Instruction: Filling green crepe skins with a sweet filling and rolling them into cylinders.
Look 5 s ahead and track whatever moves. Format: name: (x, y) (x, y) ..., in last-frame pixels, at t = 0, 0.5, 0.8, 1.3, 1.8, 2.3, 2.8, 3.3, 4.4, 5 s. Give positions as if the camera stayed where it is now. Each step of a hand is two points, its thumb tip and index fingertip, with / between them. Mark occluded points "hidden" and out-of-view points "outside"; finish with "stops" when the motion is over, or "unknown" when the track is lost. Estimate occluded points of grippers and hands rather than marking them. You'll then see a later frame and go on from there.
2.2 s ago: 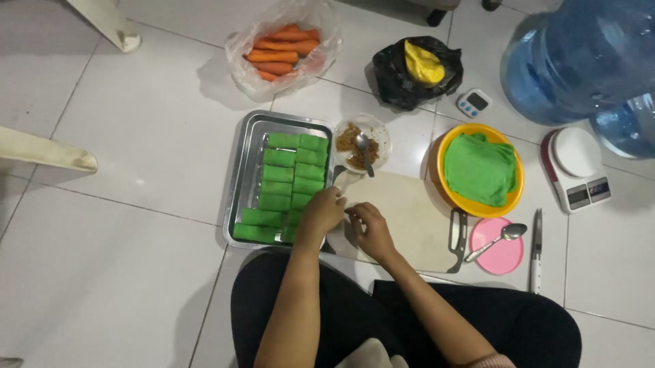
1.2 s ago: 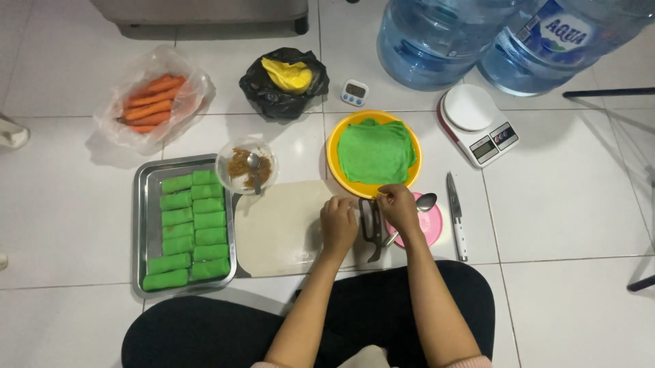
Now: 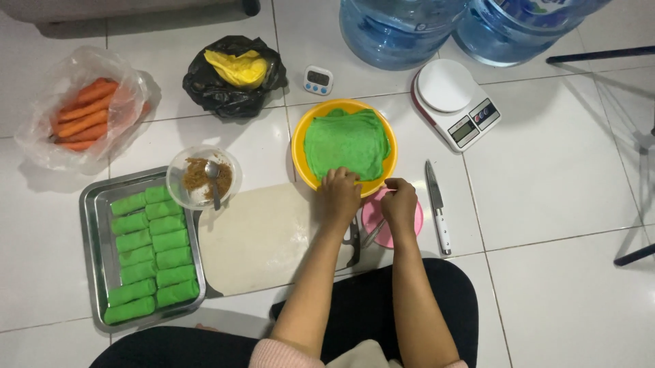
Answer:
green crepe skin: (343, 146) (343, 146) (343, 146) (342, 144) (341, 145) (338, 145) (330, 146) (328, 142) (279, 268) (303, 293)
left hand: (358, 190)/(357, 182) (374, 176)/(370, 174) (375, 175)/(367, 172) (365, 173)/(365, 171) (365, 171)/(363, 170) (353, 163)/(351, 158) (340, 158)/(324, 158) (323, 149)/(320, 151) (282, 255)/(278, 254) (291, 289)/(301, 266)
right hand: (390, 193)/(388, 181) (386, 189)/(385, 178) (382, 189)/(381, 179) (381, 186)/(381, 178) (381, 187)/(377, 173) (371, 182)/(369, 169) (370, 182)/(367, 169) (370, 181)/(366, 168) (316, 249)/(308, 240) (305, 280)/(304, 257)

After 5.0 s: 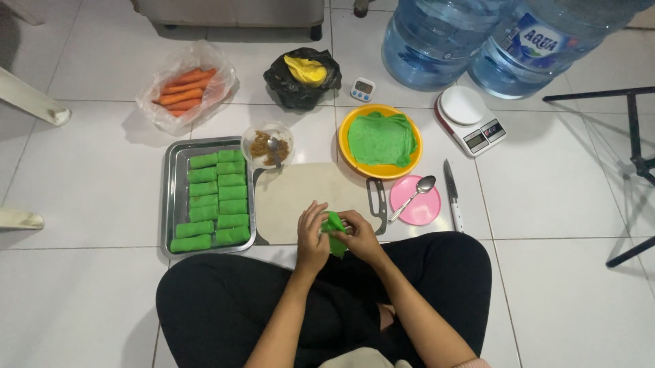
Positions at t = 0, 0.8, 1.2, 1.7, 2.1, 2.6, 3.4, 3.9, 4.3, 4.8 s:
green crepe skin: (335, 233) (332, 215) (331, 219) (322, 217) (316, 212) (315, 219) (312, 188) (312, 192) stops
left hand: (321, 236)/(333, 217) (314, 222)/(316, 216) (304, 222)/(313, 212) (304, 222)/(310, 205) (294, 224)/(294, 215) (295, 213)/(297, 207) (299, 216)/(302, 214) (299, 218)/(302, 215) (301, 230)/(303, 230) (292, 213)/(292, 205)
right hand: (331, 236)/(333, 216) (351, 207)/(345, 202) (356, 205)/(352, 199) (354, 203)/(352, 201) (348, 209)/(348, 202) (348, 210)/(346, 194) (349, 211)/(341, 202) (349, 212)/(342, 209) (350, 222)/(337, 219) (350, 207)/(344, 200)

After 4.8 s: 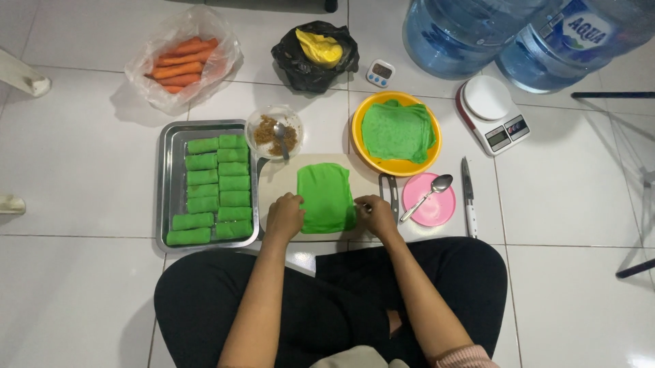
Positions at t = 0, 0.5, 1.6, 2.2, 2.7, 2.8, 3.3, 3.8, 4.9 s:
metal spoon: (281, 137) (281, 137) (281, 137) (281, 137) (281, 137) (281, 137) (289, 142) (283, 152) (294, 159)
left hand: (302, 212)/(301, 203) (309, 214)/(303, 192) (298, 212)/(293, 212) (292, 225)/(293, 226) (268, 178)/(259, 173) (269, 178)/(257, 170) (275, 180)/(259, 169) stops
right hand: (363, 209)/(356, 200) (342, 174)/(345, 168) (358, 201)/(359, 199) (357, 222)/(357, 220) (311, 195)/(315, 174) (299, 191)/(299, 165) (299, 151)/(302, 145) (287, 158)/(281, 152) (315, 158)/(312, 158)

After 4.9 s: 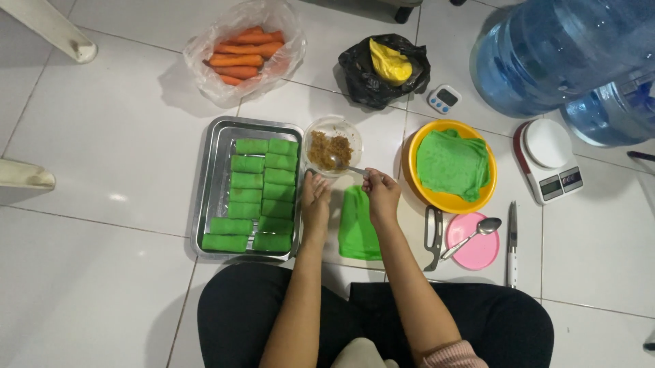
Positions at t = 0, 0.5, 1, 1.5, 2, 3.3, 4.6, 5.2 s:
metal spoon: (349, 168) (392, 228) (394, 249) (396, 250) (397, 248) (347, 182) (356, 170) (356, 182)
clear plastic bowl of brown filling: (333, 146) (334, 146) (329, 151) (328, 153) (326, 157) (330, 166) (338, 171) (340, 170)
left hand: (328, 188)/(305, 173) (333, 186)/(325, 171) (330, 190)/(311, 174) (327, 187)/(311, 171) (315, 186)/(309, 176) (315, 193)/(310, 192) (318, 196)/(314, 192) (320, 198)/(316, 192)
right hand: (373, 172)/(368, 170) (423, 236)/(419, 232) (407, 259)/(401, 252) (416, 257)/(408, 253) (416, 255)/(408, 252) (361, 198)/(357, 191) (369, 185)/(365, 177) (374, 189)/(370, 186)

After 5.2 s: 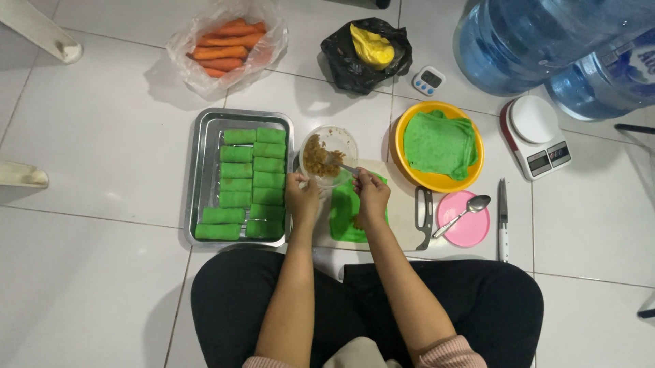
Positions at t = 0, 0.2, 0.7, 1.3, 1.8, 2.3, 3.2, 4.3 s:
metal spoon: (345, 166) (347, 166) (357, 180) (378, 226) (379, 229) (377, 227) (376, 227) (388, 226)
left hand: (310, 184)/(306, 178) (313, 184)/(308, 179) (310, 178)/(303, 179) (307, 186)/(303, 184) (310, 192)/(308, 187) (311, 193)/(311, 189) (322, 208)/(316, 209) (319, 208)/(320, 214)
right hand: (363, 172)/(359, 170) (366, 172)/(363, 170) (387, 190)/(382, 186) (391, 236)/(386, 231) (397, 235)/(391, 233) (397, 235)/(390, 233) (395, 234)/(389, 232) (407, 230)/(402, 229)

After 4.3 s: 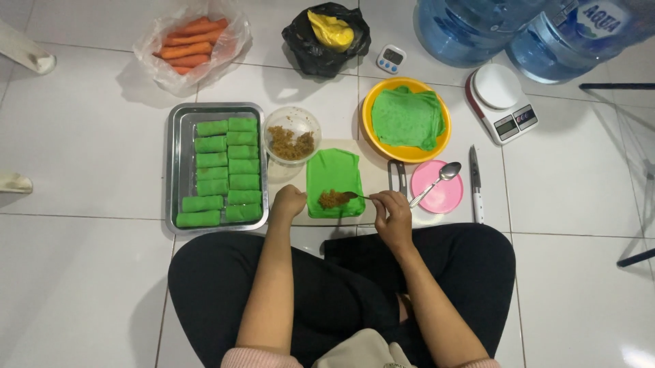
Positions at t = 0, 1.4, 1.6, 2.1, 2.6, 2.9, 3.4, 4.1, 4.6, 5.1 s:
metal spoon: (357, 196) (343, 199) (347, 196) (354, 192) (368, 186) (363, 178) (311, 152) (289, 153) (295, 157) (301, 154)
left hand: (299, 194)/(301, 199) (301, 194)/(300, 196) (301, 194)/(300, 196) (297, 184)/(293, 183) (281, 164)/(276, 165) (282, 166)/(278, 165) (281, 165)/(276, 164) (280, 168)/(276, 162) (285, 170)/(279, 165) (288, 168)/(281, 163)
right hand: (375, 198)/(370, 198) (354, 203)/(349, 201) (359, 199)/(354, 197) (369, 196)/(364, 195) (395, 189)/(392, 185) (394, 186)/(392, 181) (331, 158)/(330, 151) (299, 160)/(295, 153) (317, 167)/(315, 163) (319, 164)/(321, 159)

